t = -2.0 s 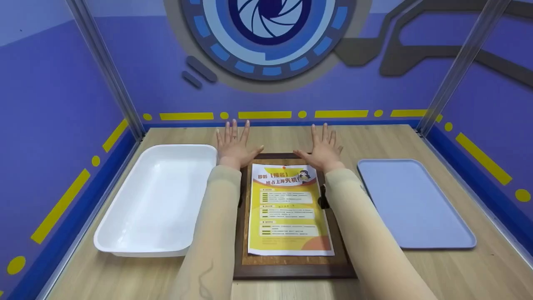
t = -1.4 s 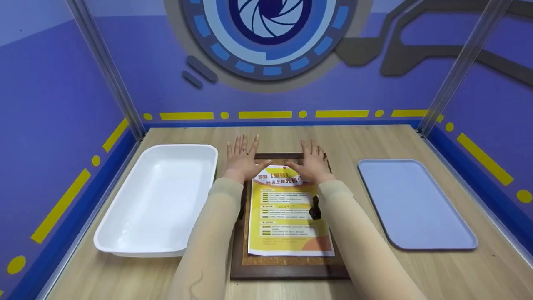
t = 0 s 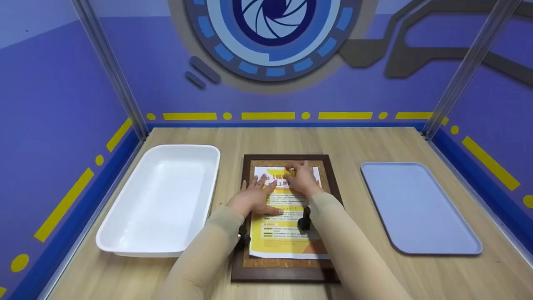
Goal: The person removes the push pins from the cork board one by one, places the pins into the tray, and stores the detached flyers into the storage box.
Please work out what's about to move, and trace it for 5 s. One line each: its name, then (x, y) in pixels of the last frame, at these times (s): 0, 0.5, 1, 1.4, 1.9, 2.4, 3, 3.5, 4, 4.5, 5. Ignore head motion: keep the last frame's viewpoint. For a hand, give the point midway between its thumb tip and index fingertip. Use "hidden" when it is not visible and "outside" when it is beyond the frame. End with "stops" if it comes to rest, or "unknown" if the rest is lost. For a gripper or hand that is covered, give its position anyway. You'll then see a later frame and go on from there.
red push pin: (286, 169) (287, 169) (287, 171) (291, 173) (305, 173) (335, 166) (371, 169) (385, 183) (383, 192) stops
right hand: (287, 174) (289, 174) (290, 174) (294, 177) (309, 177) (337, 168) (374, 171) (386, 185) (385, 195) (385, 195) (379, 180)

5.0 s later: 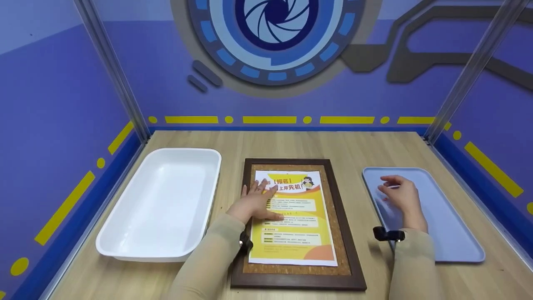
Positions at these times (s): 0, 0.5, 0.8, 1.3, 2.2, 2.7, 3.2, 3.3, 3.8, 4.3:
yellow and white printed flyer: (291, 216) (291, 216) (291, 216) (291, 216) (291, 216) (294, 216) (301, 215) (300, 216) (301, 214) (298, 206)
right hand: (381, 186) (351, 185) (342, 191) (339, 197) stops

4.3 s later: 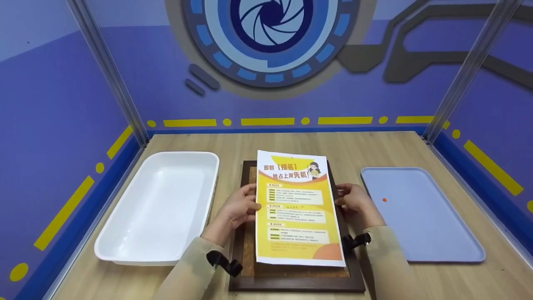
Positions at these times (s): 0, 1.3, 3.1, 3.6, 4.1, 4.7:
yellow and white printed flyer: (297, 208) (217, 188) hidden (176, 211) (176, 214) (176, 215)
left hand: (264, 198) (187, 184) unknown

